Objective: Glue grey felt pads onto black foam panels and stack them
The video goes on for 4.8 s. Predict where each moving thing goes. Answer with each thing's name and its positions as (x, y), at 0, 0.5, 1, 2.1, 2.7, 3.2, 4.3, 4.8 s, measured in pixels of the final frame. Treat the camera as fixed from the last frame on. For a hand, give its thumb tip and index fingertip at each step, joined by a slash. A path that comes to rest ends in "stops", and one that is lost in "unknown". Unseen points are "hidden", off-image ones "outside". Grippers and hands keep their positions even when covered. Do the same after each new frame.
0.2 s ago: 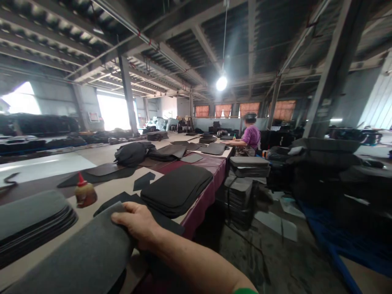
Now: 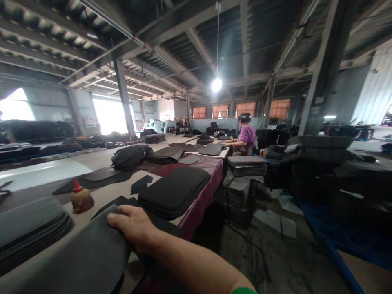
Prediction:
grey felt pad: (77, 263) outside hidden outside outside outside outside outside

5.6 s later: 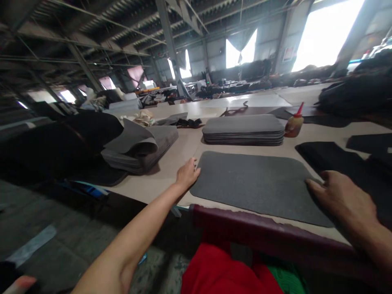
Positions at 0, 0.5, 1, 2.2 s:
left hand: (198, 169)/(197, 162) (223, 169)/(224, 164) (220, 167)/(212, 158) (244, 172)/(244, 162)
right hand: (310, 180)/(320, 177) (269, 172)/(268, 164) unknown

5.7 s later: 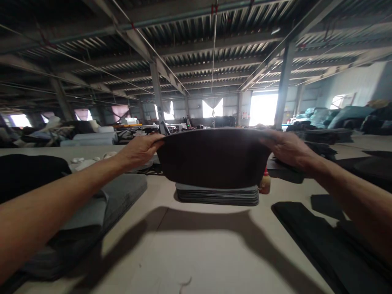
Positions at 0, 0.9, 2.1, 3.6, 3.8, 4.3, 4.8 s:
grey felt pad: (214, 135) (216, 175) (216, 190) stops
black foam panel: outside outside outside outside (330, 291) outside (230, 274)
left hand: (165, 143)/(167, 143) (182, 185)/(189, 181) unknown
right hand: (261, 141)/(254, 138) (252, 187)/(240, 183) outside outside outside/(250, 292) outside outside/(261, 275)

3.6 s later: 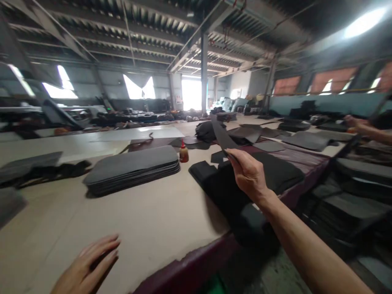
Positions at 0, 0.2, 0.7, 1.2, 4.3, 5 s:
black foam panel: (245, 163) (193, 200) (154, 243) (152, 230) (148, 233) (148, 233)
glue bottle with red nozzle: (184, 153) (184, 153) (184, 153) (184, 153) (163, 197) (120, 243)
left hand: (117, 255)/(118, 246) (86, 252)/(120, 239) (99, 277)/(103, 255) (72, 277)/(62, 262) (162, 261)/(154, 235) (164, 262)/(152, 232)
right hand: (233, 159)/(225, 152) (144, 235)/(135, 222) (191, 236)/(190, 223) (174, 234)/(175, 216) (153, 210)/(157, 195) (95, 269)/(102, 239)

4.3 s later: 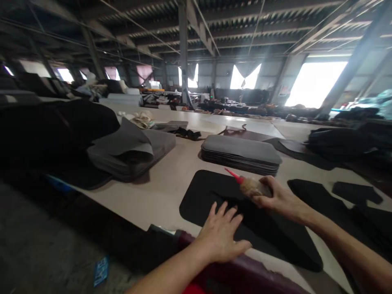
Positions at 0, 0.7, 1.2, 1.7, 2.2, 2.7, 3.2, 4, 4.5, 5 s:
glue bottle with red nozzle: (252, 188) (213, 200) (210, 203) (208, 204) (209, 186) (214, 168) (234, 168) (310, 189) (323, 197) (377, 257)
left hand: (253, 245)/(245, 215) (253, 246)/(245, 212) (254, 246)/(244, 214) (253, 245)/(246, 213) (256, 246)/(245, 216) (257, 246)/(246, 215) (254, 246)/(245, 215) (232, 217)/(224, 197) (233, 220)/(221, 189) (234, 219)/(221, 189)
right hand: (255, 196)/(258, 184) (213, 205)/(217, 189) (211, 207)/(212, 193) (210, 207)/(210, 196) (211, 188)/(212, 180) (213, 169)/(215, 163) (232, 167)/(233, 162) (304, 187)/(309, 182) (320, 196)/(323, 190) (383, 265)/(378, 248)

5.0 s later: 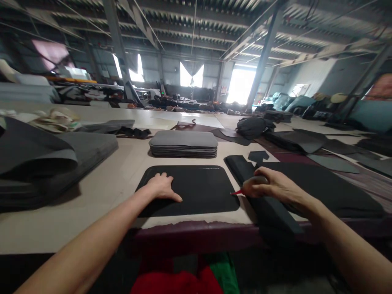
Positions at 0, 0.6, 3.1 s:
glue bottle with red nozzle: (254, 187) (265, 200) (250, 147)
left hand: (182, 201)/(172, 181) (183, 201)/(172, 181) (167, 191)/(169, 182)
right hand: (257, 190)/(256, 183) (266, 202)/(263, 191) (257, 145)/(256, 145)

